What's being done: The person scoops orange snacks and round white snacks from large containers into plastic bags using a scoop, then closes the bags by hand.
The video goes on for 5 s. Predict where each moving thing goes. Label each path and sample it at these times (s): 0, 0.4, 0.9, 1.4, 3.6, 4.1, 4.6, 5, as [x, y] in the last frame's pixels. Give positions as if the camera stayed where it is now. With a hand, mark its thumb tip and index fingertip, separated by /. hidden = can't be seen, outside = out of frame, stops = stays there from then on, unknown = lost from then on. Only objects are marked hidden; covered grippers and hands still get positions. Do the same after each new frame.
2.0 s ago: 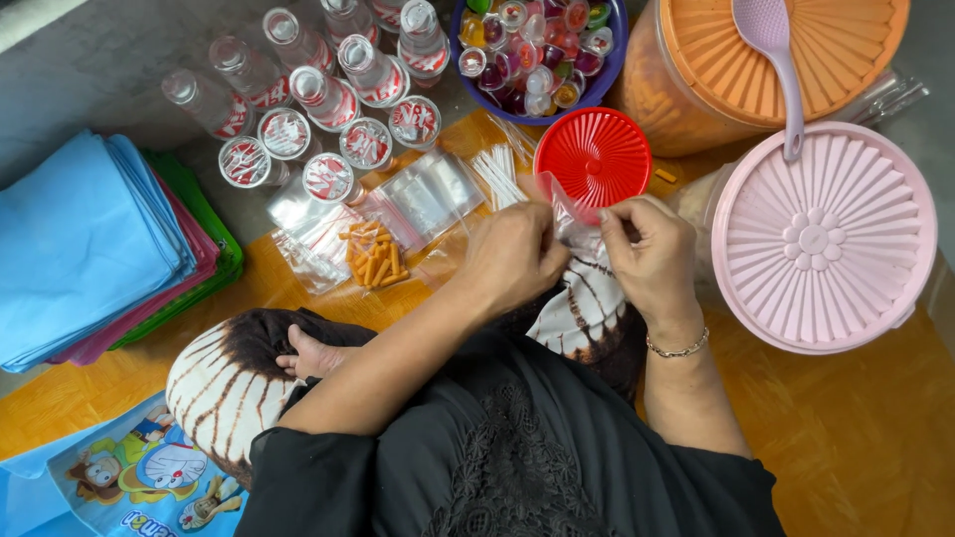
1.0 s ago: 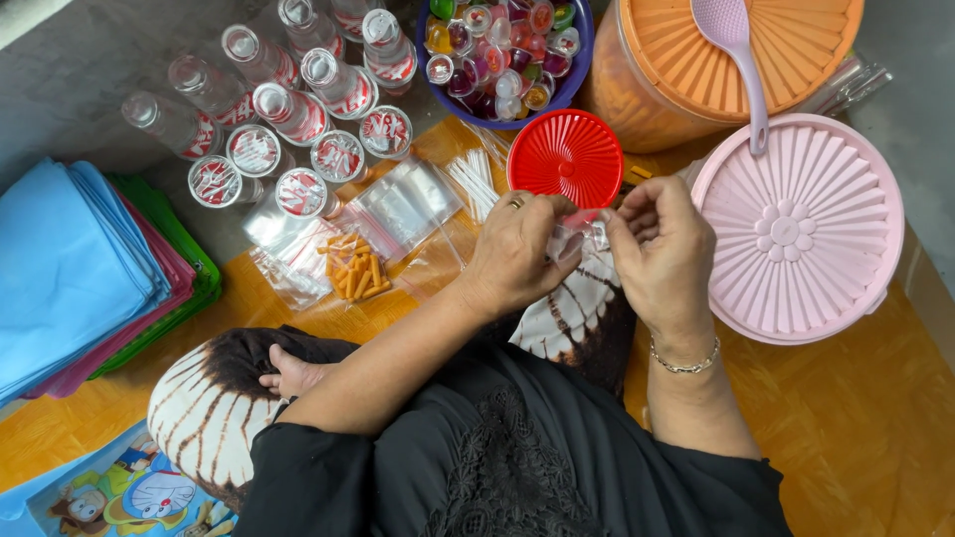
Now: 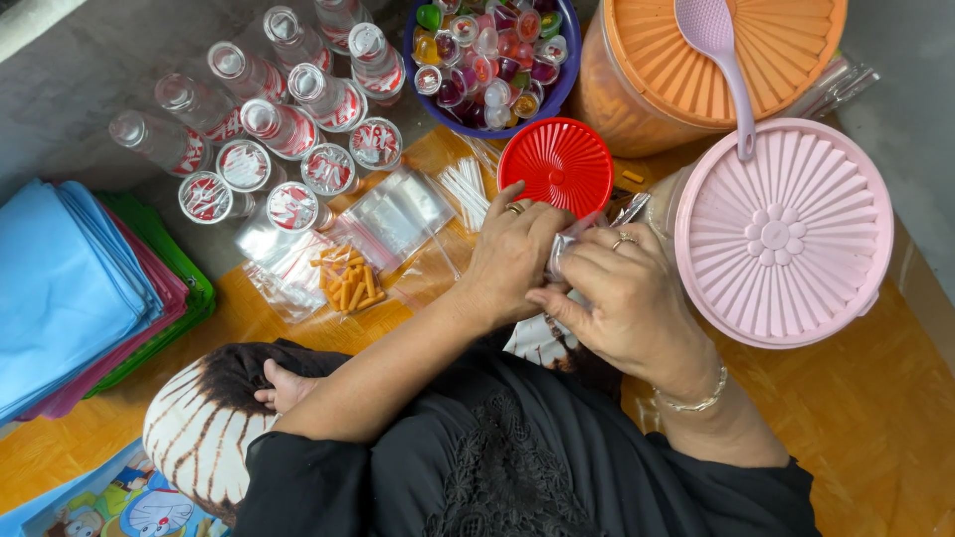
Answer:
small clear zip bag: [564, 248] [551, 216] [529, 218] [503, 225] [598, 259] [616, 269] [673, 273] [661, 273]
lilac plastic scoop: [725, 60] [736, 51] [764, 18] [909, 72] hidden [903, 82] [834, 263] [810, 259]
round pink lid: [783, 233] [783, 233] [783, 233] [783, 233] [891, 73] [738, 31] stops
left hand: [574, 266]/[570, 224] [562, 230]/[548, 200] [542, 226]/[529, 207] [519, 227]/[505, 220] [621, 288]/[612, 251] [620, 292]/[618, 263] [669, 296]/[657, 264] [659, 298]/[657, 253]
right hand: [542, 282]/[563, 274] [723, 79]/[812, 33] [754, 34]/[771, 16] [903, 97]/[908, 68] outside [876, 98]/[911, 84] [804, 248]/[797, 232] [712, 226]/[775, 224]

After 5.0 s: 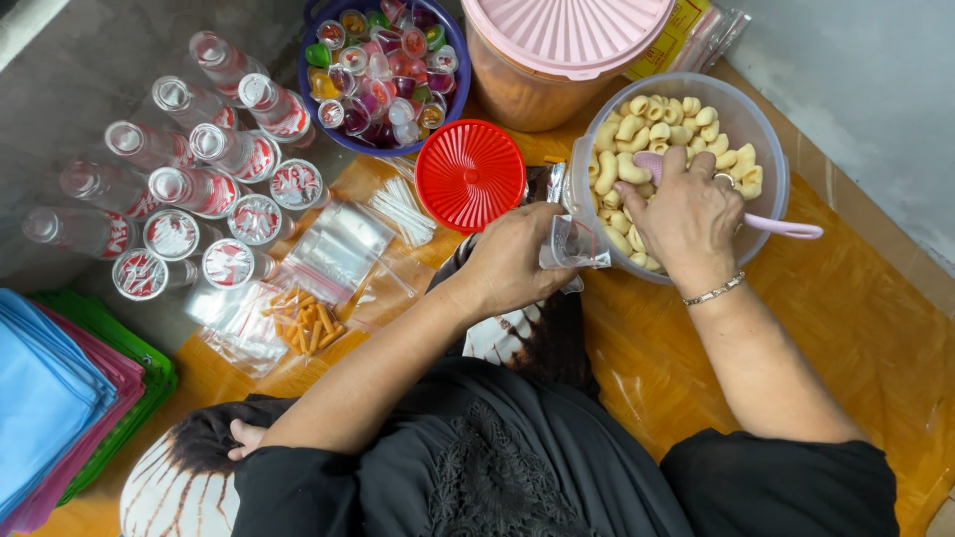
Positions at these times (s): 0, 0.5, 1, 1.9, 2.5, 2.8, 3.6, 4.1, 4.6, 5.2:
small clear zip bag: [575, 245] [587, 238] [602, 228] [557, 225] [636, 216] [648, 194] [695, 168] [696, 185] [710, 175] [706, 189]
lilac plastic scoop: [707, 200] [770, 198] [727, 203] [726, 221] [781, 179] [760, 176] [796, 138] [785, 147] [788, 139] [759, 133]
left hand: [578, 268]/[568, 227] [588, 264]/[569, 231] [619, 257]/[589, 221] [587, 253]/[556, 205] [655, 251]/[615, 204] [682, 230]/[644, 194] [728, 208]/[691, 165] [732, 221]/[704, 162] [736, 218]/[723, 151] [691, 167]/[706, 163]
right hand: [619, 191]/[675, 176] [709, 185]/[730, 183] [620, 232]/[698, 185] [641, 242]/[696, 212] [693, 214]/[749, 160] [680, 203]/[751, 160] [737, 166]/[770, 127] [719, 200]/[770, 112] [726, 190]/[760, 122] [718, 181]/[746, 123]

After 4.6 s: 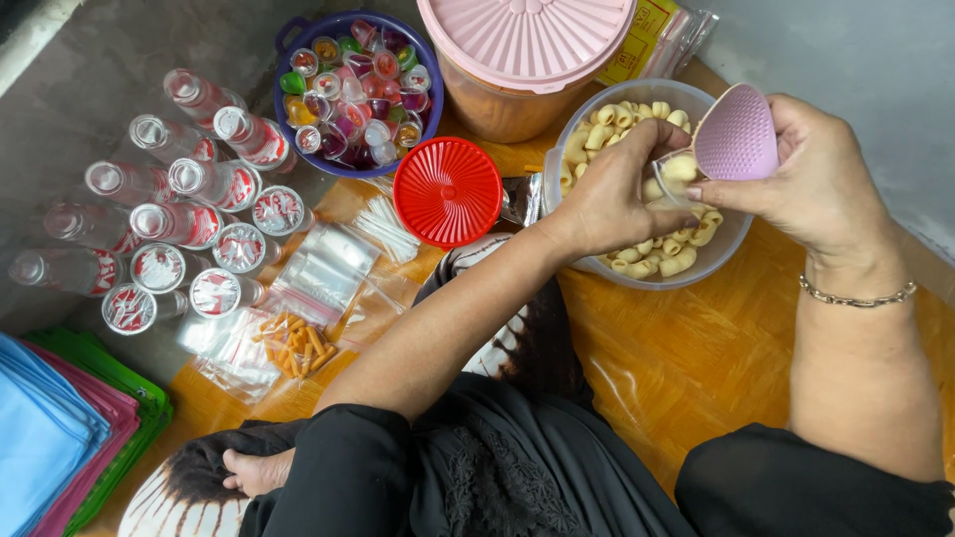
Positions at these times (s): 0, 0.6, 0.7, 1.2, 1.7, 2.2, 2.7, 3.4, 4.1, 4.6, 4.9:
small clear zip bag: [671, 179] [670, 192] [669, 192] [697, 197] [618, 189] [575, 261] [605, 202] [602, 203] [554, 173] [569, 186] [584, 193]
lilac plastic scoop: [743, 140] [717, 134] [719, 131] [801, 132] [743, 216] [639, 224] [692, 183] [680, 185] [748, 158] [747, 201] [750, 196]
left hand: [699, 221]/[682, 154] [654, 171]/[669, 166] [634, 182]/[648, 168] [665, 226]/[679, 114] [625, 226]/[651, 168] [610, 218]/[636, 206] [592, 215]/[594, 227] [604, 238]/[610, 192] [581, 193]/[576, 191] [586, 197]/[597, 189] [593, 225]/[600, 195]
right hand: [687, 194]/[716, 124] [682, 183]/[704, 125] [687, 177]/[708, 124] [745, 163]/[765, 144] [663, 236]/[705, 134] [612, 269]/[610, 225] [657, 202]/[660, 167] [640, 196]/[648, 155] [695, 185]/[745, 132] [666, 235]/[713, 203] [678, 220]/[722, 198]

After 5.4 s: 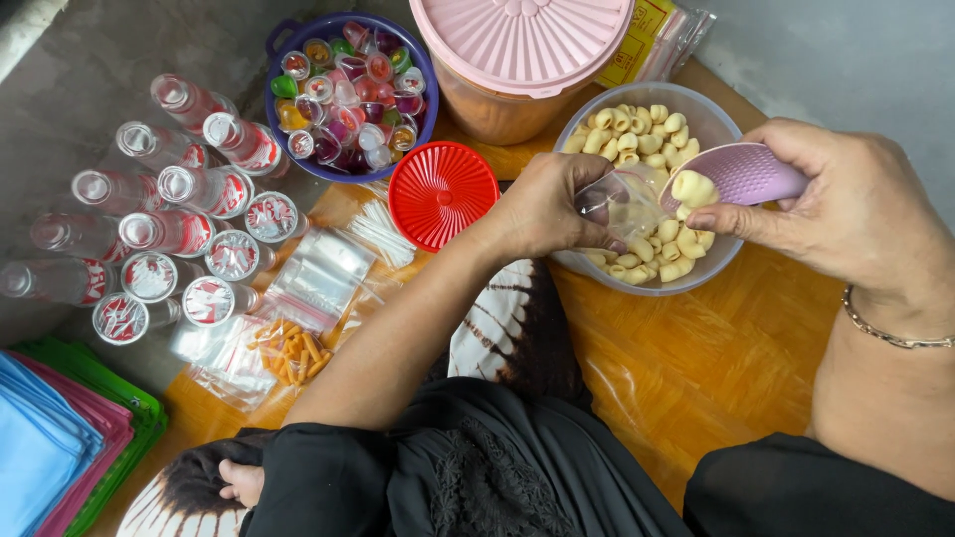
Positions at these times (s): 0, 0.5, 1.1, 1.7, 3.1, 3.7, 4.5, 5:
small clear zip bag: [619, 206] [611, 204] [609, 218] [571, 243] [598, 181] [526, 147] [506, 156] [577, 187]
lilac plastic scoop: [764, 176] [748, 175] [750, 176] [714, 178] [738, 194] [701, 191] [673, 201] [708, 204]
left hand: [625, 256]/[611, 212] [635, 247]/[609, 205] [619, 227]/[580, 208] [633, 240]/[596, 199] [610, 217]/[617, 170] [538, 168]/[541, 164] [530, 190]/[527, 165] [577, 204]/[578, 208]
right hand: [695, 225]/[723, 180] [662, 217]/[746, 182] [662, 217]/[776, 182] [680, 169]/[667, 196] [651, 179]/[675, 177] [690, 182]/[682, 178] [620, 208]/[637, 199] [657, 220]/[680, 200]

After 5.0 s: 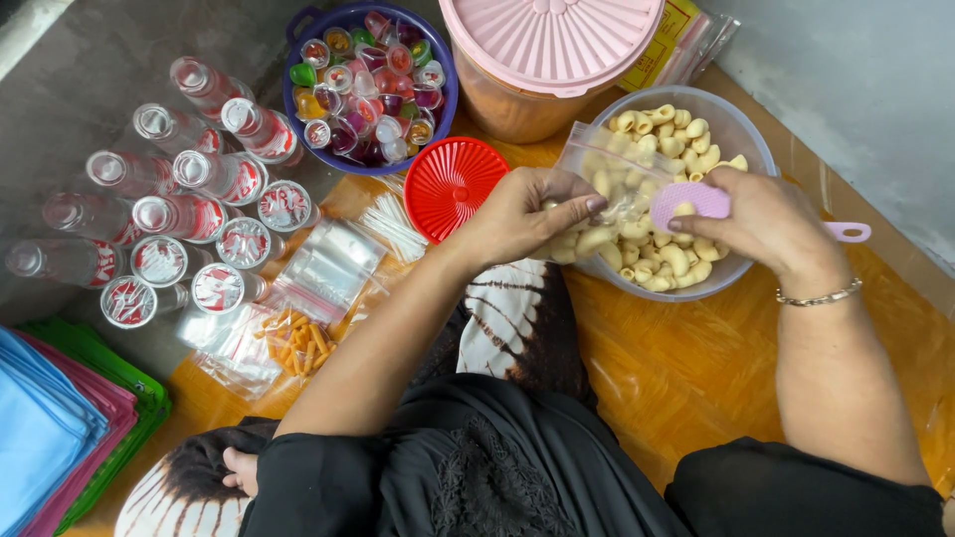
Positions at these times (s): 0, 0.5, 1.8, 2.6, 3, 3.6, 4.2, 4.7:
small clear zip bag: [601, 191] [667, 217] [660, 202] [664, 211] [667, 210] [666, 216] [671, 203] [665, 193]
lilac plastic scoop: [728, 213] [810, 170] [745, 167] [740, 181] [744, 170] [747, 169] [783, 145] [759, 175]
left hand: [601, 208]/[601, 213] [659, 239]/[621, 220] [691, 221]/[665, 200] [684, 223]/[689, 203] [680, 225]/[691, 203] [676, 223]/[695, 186] [672, 211]/[689, 167] [671, 190]/[691, 135]
right hand: [676, 227]/[700, 209] [759, 191]/[805, 151] [686, 190]/[738, 150] [694, 226]/[701, 171] [694, 225]/[703, 171] [701, 223]/[694, 169] [706, 193]/[722, 136] [701, 195]/[709, 173]

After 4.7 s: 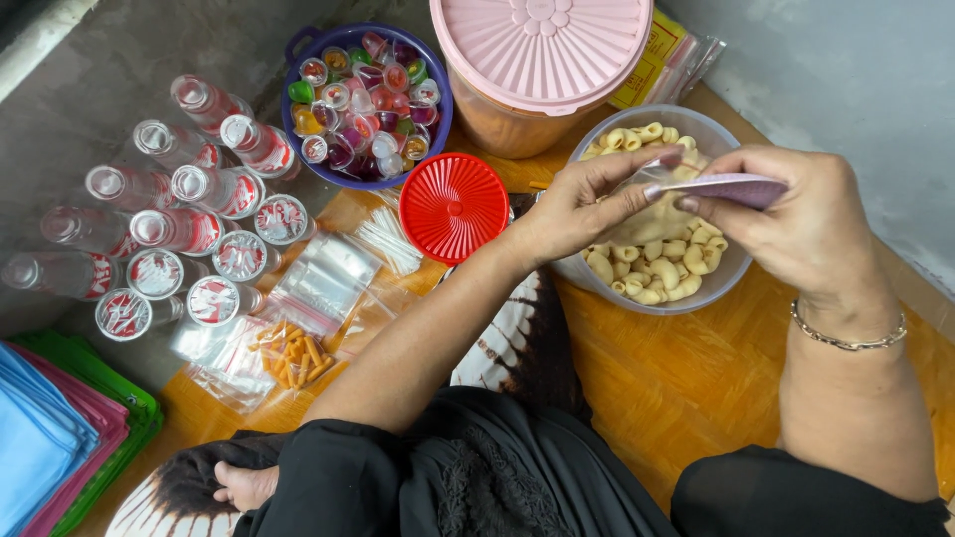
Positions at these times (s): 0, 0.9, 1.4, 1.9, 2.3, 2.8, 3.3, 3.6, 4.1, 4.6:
small clear zip bag: [651, 206] [551, 181] [545, 184] [548, 203] [599, 210] [632, 219] [637, 218] [629, 218] [616, 239] [630, 206]
lilac plastic scoop: [740, 189] [740, 199] [707, 208] [703, 201] [774, 160] [788, 173] [772, 179] [757, 191] [723, 186] [715, 152]
left hand: [657, 203]/[675, 150] [557, 177]/[574, 163] [554, 185]/[561, 179] [581, 214]/[557, 198] [614, 234]/[596, 210] [658, 243]/[618, 214] [659, 242]/[640, 217] [663, 239]/[657, 211] [654, 207]/[660, 207] [635, 184]/[638, 171]
right hand: [685, 208]/[693, 187] [722, 187]/[728, 197] [627, 214]/[685, 201] [632, 217]/[681, 203] [708, 174]/[743, 165] [683, 175]/[802, 182] [666, 184]/[784, 185] [651, 206]/[762, 198] [656, 219]/[716, 160] [663, 185]/[682, 146]

